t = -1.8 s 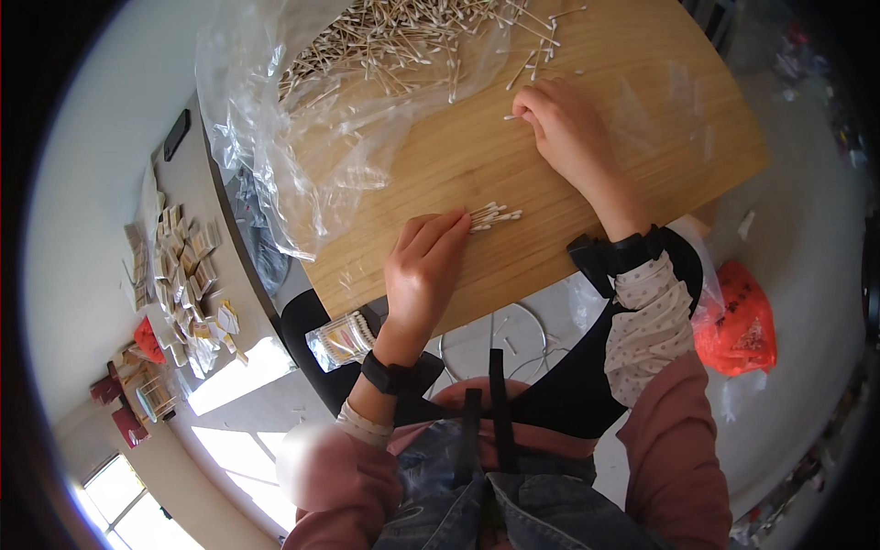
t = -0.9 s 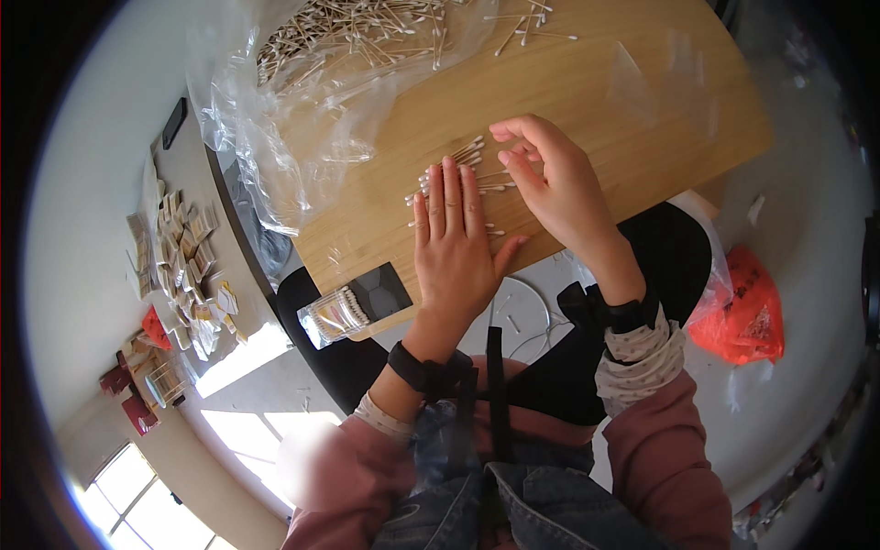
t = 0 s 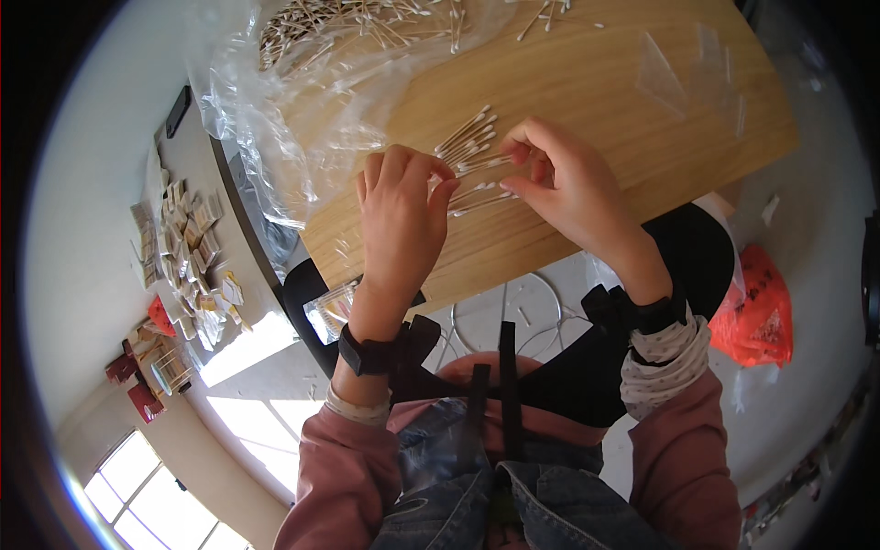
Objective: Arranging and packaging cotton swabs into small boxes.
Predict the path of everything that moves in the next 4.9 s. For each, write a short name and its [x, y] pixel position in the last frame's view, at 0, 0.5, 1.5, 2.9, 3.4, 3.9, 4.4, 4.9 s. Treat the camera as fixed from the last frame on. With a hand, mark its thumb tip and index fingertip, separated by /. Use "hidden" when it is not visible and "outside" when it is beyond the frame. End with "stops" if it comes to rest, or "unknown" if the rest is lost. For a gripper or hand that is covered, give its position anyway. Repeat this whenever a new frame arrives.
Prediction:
left hand: [448, 183]/[444, 175] [455, 196]/[448, 193] [383, 171]/[363, 137] [525, 180]/[458, 115] [467, 161]/[408, 111] [377, 162]/[377, 116] [447, 152]/[427, 136] [463, 163]/[459, 157]
right hand: [504, 178]/[513, 152] [498, 173]/[483, 165] [499, 113]/[498, 75] [518, 120]/[498, 92] [529, 96]/[519, 75] [513, 93]/[486, 73] [553, 83]/[516, 59] [543, 80]/[519, 61]

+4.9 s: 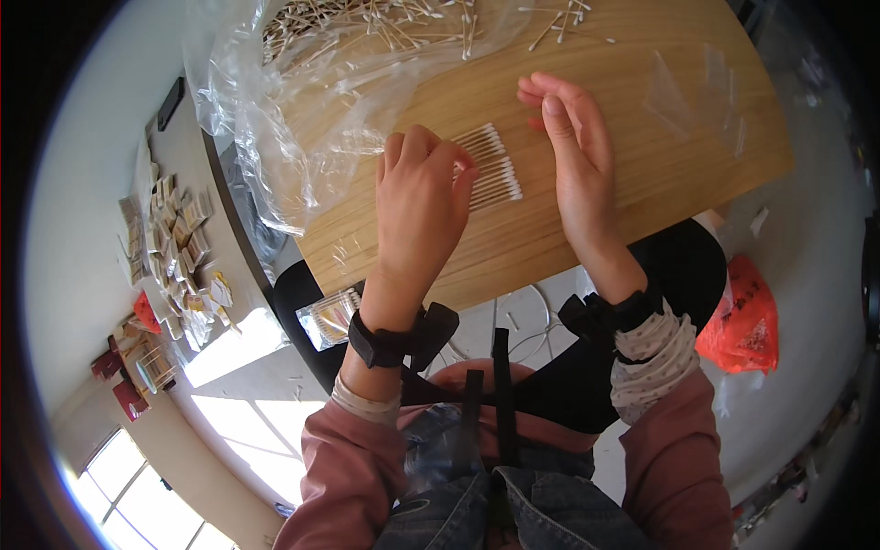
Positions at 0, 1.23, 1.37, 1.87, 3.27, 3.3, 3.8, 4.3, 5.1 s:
bunch of cotton swabs: [477, 168] [484, 190] [489, 190] hidden [488, 191] [488, 192] [488, 194] stops
left hand: [467, 173]/[463, 166] [524, 236]/[460, 158] [533, 238]/[467, 157] unknown
right hand: [557, 97]/[533, 75] [608, 153]/[588, 141] [555, 171]/[540, 176] [547, 198]/[541, 212] [556, 176]/[535, 182] [555, 176]/[535, 182] [559, 176]/[531, 173] [551, 164]/[524, 163] [513, 145]/[509, 144]

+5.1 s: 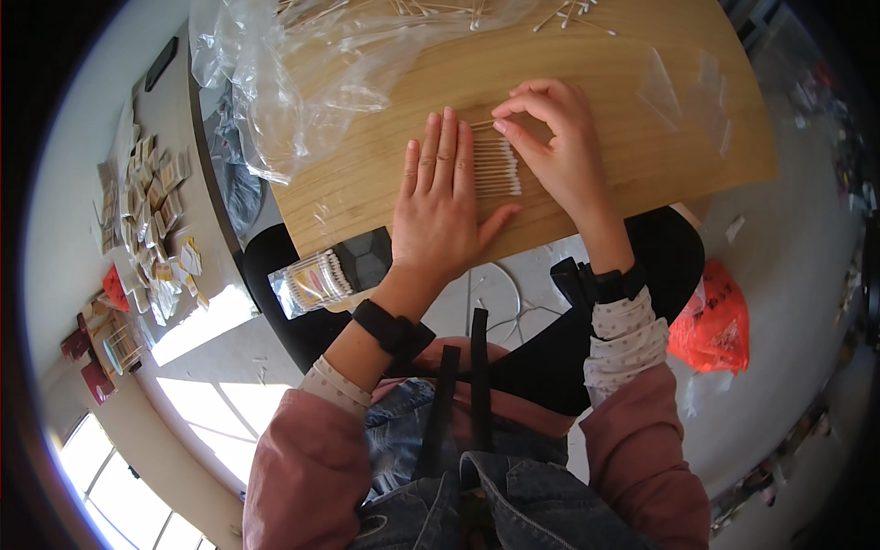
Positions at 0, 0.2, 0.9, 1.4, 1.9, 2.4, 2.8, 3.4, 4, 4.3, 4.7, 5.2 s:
single cotton swab: [481, 124] [484, 118] [502, 99] stops
single cotton swab: hidden hidden hidden hidden [494, 180] [577, 178] hidden hidden hidden hidden hidden hidden
right hand: [509, 118]/[507, 115] [502, 115]/[508, 113] [530, 136]/[535, 128] [511, 132]/[505, 133] [532, 176]/[536, 176] [614, 189]/[626, 184] [733, 252]/[733, 242] [546, 184]/[535, 190] [548, 180]/[527, 180] [556, 174]/[527, 169] [552, 175]/[526, 164] [544, 167]/[517, 155]

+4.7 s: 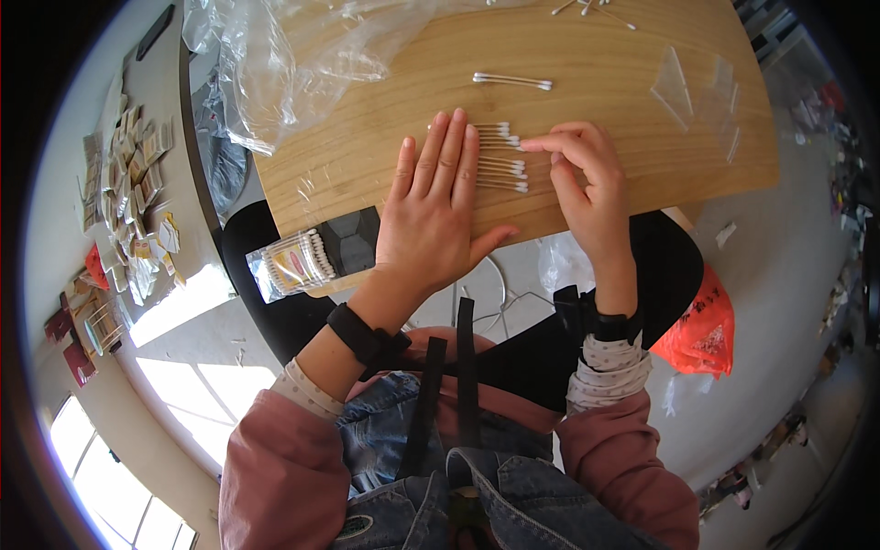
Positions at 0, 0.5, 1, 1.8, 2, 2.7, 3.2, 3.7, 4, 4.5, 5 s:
bunch of cotton swabs: [483, 157] [483, 158] [483, 159] [477, 174] [470, 178] [463, 180] [437, 195] [443, 195] [455, 196] [434, 193] [403, 214]
clear swab packet with yellow label: [290, 264] [290, 264] [290, 264] [290, 264] [290, 264] [290, 264] [290, 264] [290, 264] [290, 264] [290, 264] [317, 252]
right hand: [556, 164]/[531, 149] [550, 155]/[523, 139] [543, 149]/[519, 135] [535, 143]/[519, 142] [568, 123]/[554, 103] [485, 116]/[498, 75] [435, 157]/[429, 104] [431, 152]/[425, 100] [442, 143]/[427, 92] [440, 137]/[423, 90] [397, 161]/[368, 118]

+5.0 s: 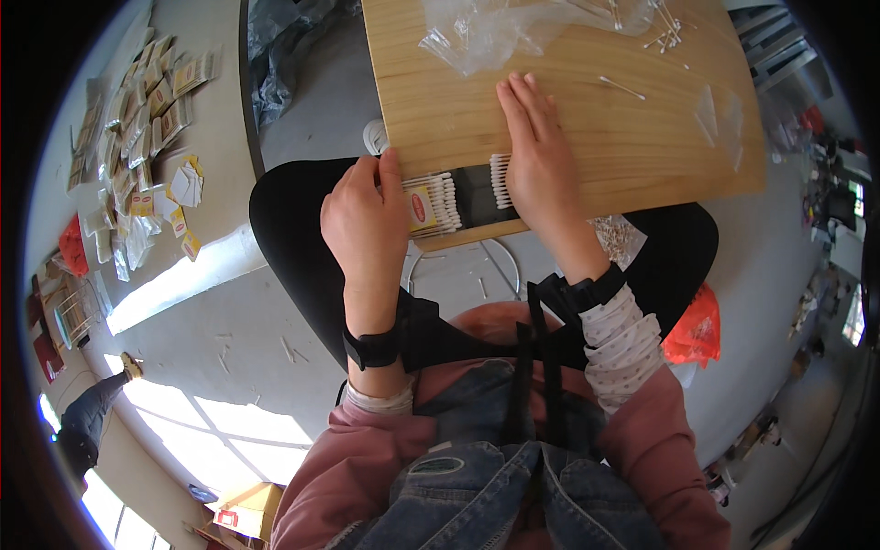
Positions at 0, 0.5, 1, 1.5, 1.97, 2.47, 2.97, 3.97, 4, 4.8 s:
bunch of cotton swabs: [523, 179] [482, 198] [458, 201] hidden hidden hidden hidden hidden hidden hidden
clear swab packet with yellow label: [417, 208] [420, 209] [419, 208] [414, 206] [417, 208] [412, 208] [410, 210] [434, 201] [454, 193] [454, 193]
left hand: [389, 153]/[382, 180] [390, 144]/[402, 180] [391, 144]/[397, 183] [395, 146]/[396, 183] [424, 241]/[416, 172] [425, 238]/[418, 174] [427, 238]/[419, 175] [462, 217]/[467, 151] [483, 207]/[496, 148] [638, 38]/[658, 14]
right hand: [518, 131]/[504, 86] [471, 145]/[460, 96] [457, 148]/[449, 98] [400, 158]/[408, 106] [512, 162]/[476, 113] [488, 170]/[460, 117] unknown

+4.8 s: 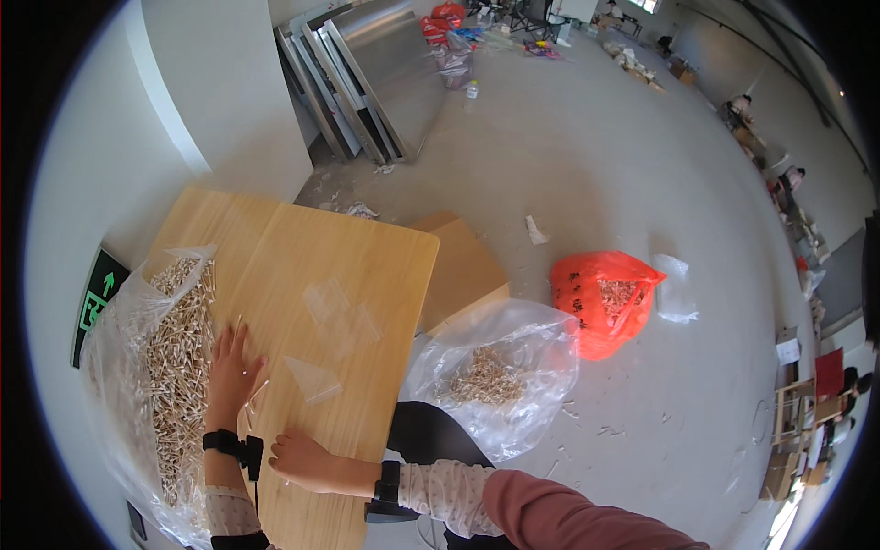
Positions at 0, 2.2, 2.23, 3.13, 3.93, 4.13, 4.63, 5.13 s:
small bunch of cotton swabs: hidden [294, 469] [294, 469] [297, 468] [296, 483] stops
pinch of cotton swabs: hidden hidden hidden [251, 392] [229, 430] [221, 447] [273, 470] hidden
left hand: [260, 363]/[239, 327] [299, 489]/[265, 465] [301, 490]/[266, 465] [253, 412]/[254, 402] [233, 428]/[227, 441] [218, 437]/[217, 445] [273, 470]/[266, 464] [223, 461]/[219, 449]
right hand: [289, 470]/[284, 464] [302, 451]/[278, 442] [303, 455]/[280, 446] [306, 456]/[300, 456] [305, 472]/[299, 472] [301, 480]/[297, 481] [301, 478]/[265, 463] [305, 482]/[286, 474]

